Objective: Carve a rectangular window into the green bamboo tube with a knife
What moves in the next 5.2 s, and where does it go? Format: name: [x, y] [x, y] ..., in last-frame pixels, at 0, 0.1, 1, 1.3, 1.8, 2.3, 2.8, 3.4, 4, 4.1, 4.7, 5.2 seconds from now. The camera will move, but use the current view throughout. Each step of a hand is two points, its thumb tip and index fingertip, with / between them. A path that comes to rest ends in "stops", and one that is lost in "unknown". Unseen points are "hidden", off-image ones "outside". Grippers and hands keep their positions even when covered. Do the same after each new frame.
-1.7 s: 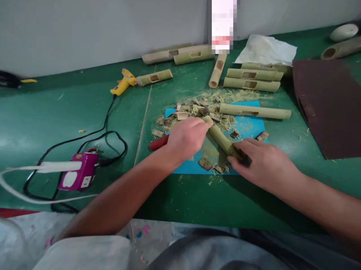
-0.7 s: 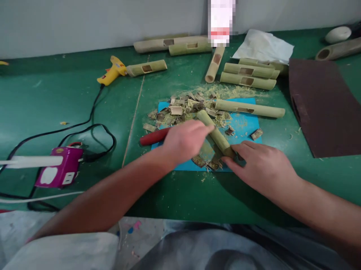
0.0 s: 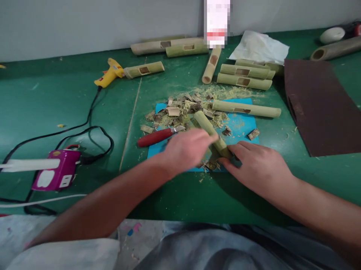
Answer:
left hand: [209, 142]/[216, 138] [208, 142]/[215, 136] [213, 147]/[220, 141] [209, 142]/[217, 137] [197, 124]/[203, 120] [208, 140]/[214, 136] [205, 134]/[207, 132] [215, 149]/[219, 144] [215, 146]/[219, 143] [215, 147]/[220, 141] [216, 150]/[216, 148] [219, 152]/[221, 149]
right hand: [226, 157]/[233, 158] [225, 157]/[233, 158] [227, 156]/[234, 158] [226, 156]/[233, 158] [226, 154]/[229, 145] [227, 155]/[229, 154] [228, 154]/[229, 155] [228, 154]/[230, 156] [228, 155]/[233, 154] stops

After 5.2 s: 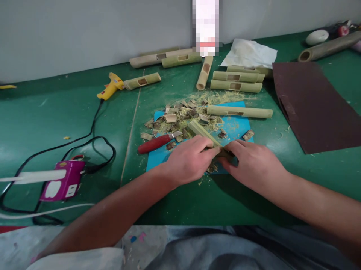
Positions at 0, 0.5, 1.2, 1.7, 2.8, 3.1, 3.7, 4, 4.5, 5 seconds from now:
small scraping blade: hidden [202, 152] hidden hidden [199, 145] [200, 149] [205, 157] hidden hidden hidden
left hand: [215, 154]/[217, 152] [213, 150]/[218, 146] [214, 153]/[216, 150] [213, 153]/[215, 154] [210, 147]/[209, 144] [211, 147]/[214, 149] [212, 156]/[215, 147] [216, 155]/[218, 151] [213, 153]/[214, 150] [217, 156]/[215, 156]

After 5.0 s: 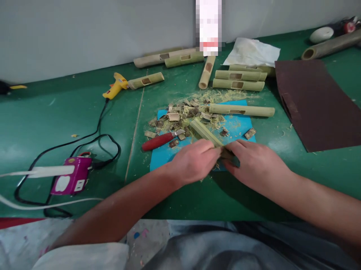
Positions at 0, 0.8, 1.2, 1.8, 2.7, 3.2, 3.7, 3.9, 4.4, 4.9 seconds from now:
left hand: [218, 153]/[217, 154] [214, 150]/[214, 149] [214, 150]/[214, 149] [215, 151]/[215, 153] [214, 151]/[213, 151] [215, 152]/[213, 155] [214, 152]/[214, 153] [213, 151]/[213, 152] [212, 151]/[213, 151] [208, 143]/[211, 141]

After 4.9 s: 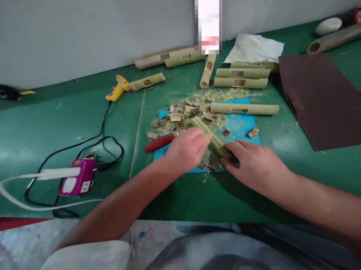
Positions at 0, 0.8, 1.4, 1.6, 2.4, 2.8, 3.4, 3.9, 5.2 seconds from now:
small scraping blade: hidden hidden hidden [195, 138] hidden hidden [170, 127] [200, 147] hidden
left hand: [210, 144]/[213, 141] [200, 132]/[202, 132] [208, 140]/[212, 138] [203, 133]/[208, 132] unknown

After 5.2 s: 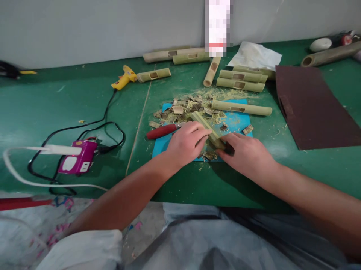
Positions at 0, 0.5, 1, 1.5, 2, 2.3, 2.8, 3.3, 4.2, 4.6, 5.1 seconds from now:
left hand: [207, 136]/[211, 133] [207, 135]/[212, 133] [208, 138]/[213, 136] [211, 142]/[209, 145] [212, 143]/[209, 145] [212, 143]/[209, 145] [211, 142]/[208, 145] [212, 142]/[210, 143] [211, 142]/[210, 144] stops

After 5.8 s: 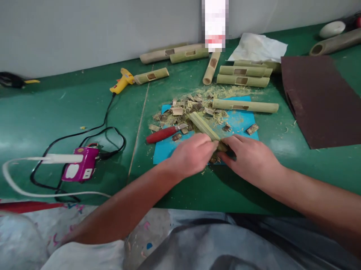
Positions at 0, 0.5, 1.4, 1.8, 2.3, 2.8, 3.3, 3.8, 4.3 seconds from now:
left hand: [209, 138]/[210, 138] [212, 141]/[211, 143] [202, 129]/[203, 129] [199, 126]/[199, 127] [203, 134]/[205, 135] [203, 129]/[202, 133] [207, 138]/[207, 140] [202, 130]/[202, 133] [205, 133]/[205, 136]

